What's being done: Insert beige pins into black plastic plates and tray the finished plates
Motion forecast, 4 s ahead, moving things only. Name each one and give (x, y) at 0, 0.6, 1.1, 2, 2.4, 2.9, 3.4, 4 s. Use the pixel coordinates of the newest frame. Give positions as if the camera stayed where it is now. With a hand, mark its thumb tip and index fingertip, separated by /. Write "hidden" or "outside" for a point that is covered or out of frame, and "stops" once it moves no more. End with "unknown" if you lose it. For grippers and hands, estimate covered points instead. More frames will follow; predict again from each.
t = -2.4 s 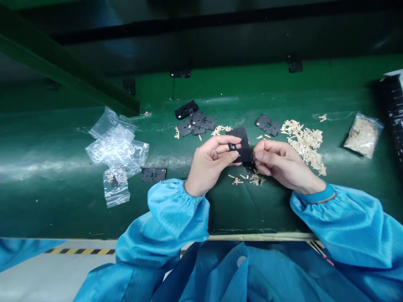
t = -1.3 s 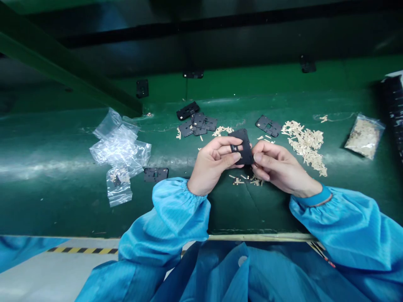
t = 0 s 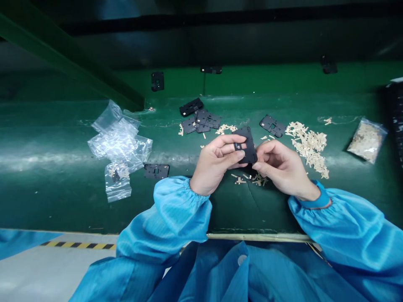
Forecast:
right hand: (254, 166)/(258, 160) (258, 154)/(259, 159) (261, 148)/(262, 158) (257, 156)/(262, 160) (259, 153)/(262, 159) (259, 154)/(259, 158) (252, 163)/(257, 159) (254, 154)/(256, 157)

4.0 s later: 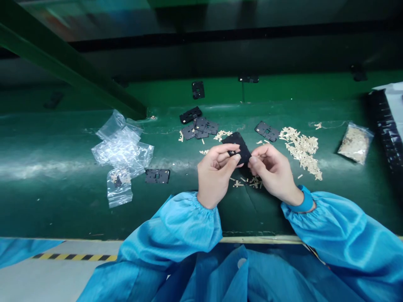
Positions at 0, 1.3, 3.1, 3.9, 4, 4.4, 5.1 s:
black plastic plate: (237, 148) (242, 146) (322, 72) (338, 70) stops
black plastic plate: (198, 90) (198, 90) (223, 80) (225, 138) (225, 139) (222, 145) (237, 158)
left hand: (243, 155)/(237, 148) (244, 156)/(237, 148) (218, 77)/(220, 80) (231, 142)/(228, 140) (231, 143)/(227, 141) (227, 145)/(227, 142) (251, 167)/(245, 157)
right hand: (249, 158)/(252, 160) (252, 156)/(255, 160) (277, 79)/(279, 72) (259, 136)/(258, 136) (254, 151)/(255, 152) (254, 170)/(252, 168) (255, 164)/(258, 170)

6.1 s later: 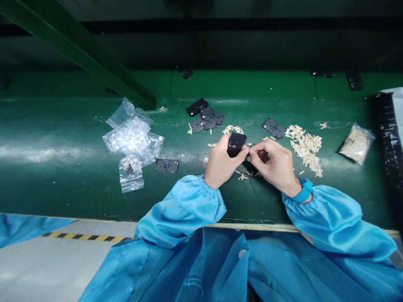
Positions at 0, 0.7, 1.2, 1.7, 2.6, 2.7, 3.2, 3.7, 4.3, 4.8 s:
black plastic plate: (236, 144) (235, 144) (235, 144) (236, 145) (236, 145) (236, 145) (234, 143) (244, 149) (231, 142) (235, 139)
left hand: (246, 150)/(240, 142) (240, 147)/(236, 141) (243, 148)/(241, 141) (241, 148)/(239, 138) (241, 149)/(237, 138) (241, 149)/(237, 138) (237, 146)/(235, 135) (248, 152)/(245, 140) (246, 147)/(239, 143) (238, 137)/(239, 138)
right hand: (252, 151)/(253, 156) (254, 152)/(254, 156) (251, 150)/(250, 154) (249, 150)/(247, 152) (249, 149)/(244, 151) (249, 149)/(244, 151) (267, 139)/(265, 144) (252, 144)/(252, 150) (253, 145)/(253, 145) (252, 150)/(256, 152)

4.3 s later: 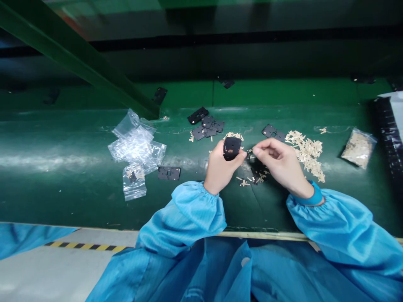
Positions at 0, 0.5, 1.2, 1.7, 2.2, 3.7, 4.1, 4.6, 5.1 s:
black plastic plate: (232, 148) (235, 146) (239, 148) stops
left hand: (246, 153)/(239, 149) (238, 144)/(240, 145) (242, 150)/(242, 152) stops
right hand: (254, 151)/(253, 152) (252, 156)/(256, 158) (249, 159)/(254, 161) stops

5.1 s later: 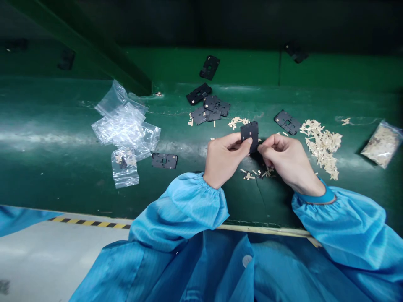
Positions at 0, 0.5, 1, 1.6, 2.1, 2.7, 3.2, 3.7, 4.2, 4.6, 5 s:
left hand: (252, 139)/(253, 142) (253, 139)/(254, 141) (256, 142)/(256, 145) (250, 136)/(250, 136) (254, 139)/(253, 139) (258, 141)/(257, 141) (261, 142)/(259, 144) (261, 141)/(257, 145) (258, 139)/(255, 142) (252, 136)/(249, 134) (253, 143)/(254, 140)
right hand: (257, 148)/(263, 154) (256, 150)/(264, 153) (256, 146)/(266, 156) (273, 134)/(265, 150) (267, 147)/(268, 153) (266, 152)/(270, 159) (270, 150)/(270, 158) (267, 157)/(268, 157) (259, 159)/(265, 156) (261, 147)/(264, 150) (261, 145)/(265, 151)

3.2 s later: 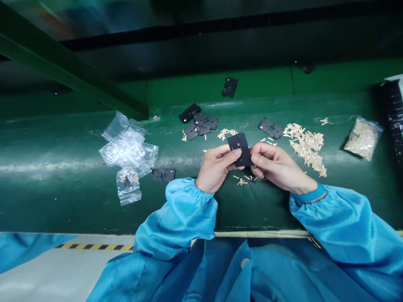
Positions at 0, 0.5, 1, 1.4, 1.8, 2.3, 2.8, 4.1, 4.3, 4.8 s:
black plastic plate: (240, 149) (230, 151) (230, 149) (221, 147) (229, 149) (219, 145) (225, 148) (233, 152) (242, 155) (242, 78)
left hand: (243, 150)/(244, 151) (242, 149)/(242, 153) (240, 147)/(240, 150) (236, 145)/(234, 143) (238, 151)/(239, 149) (234, 145)/(234, 145) (239, 147)/(238, 148) (241, 149)/(242, 150) (247, 152)/(247, 155) (230, 140)/(233, 135)
right hand: (252, 156)/(255, 163) (250, 163)/(252, 162) (246, 165)/(250, 162) (245, 154)/(251, 156) (246, 153)/(251, 157) (248, 155)/(250, 161) (247, 155)/(250, 157) (252, 158)/(253, 161) (253, 152)/(255, 165) (248, 87)/(254, 98)

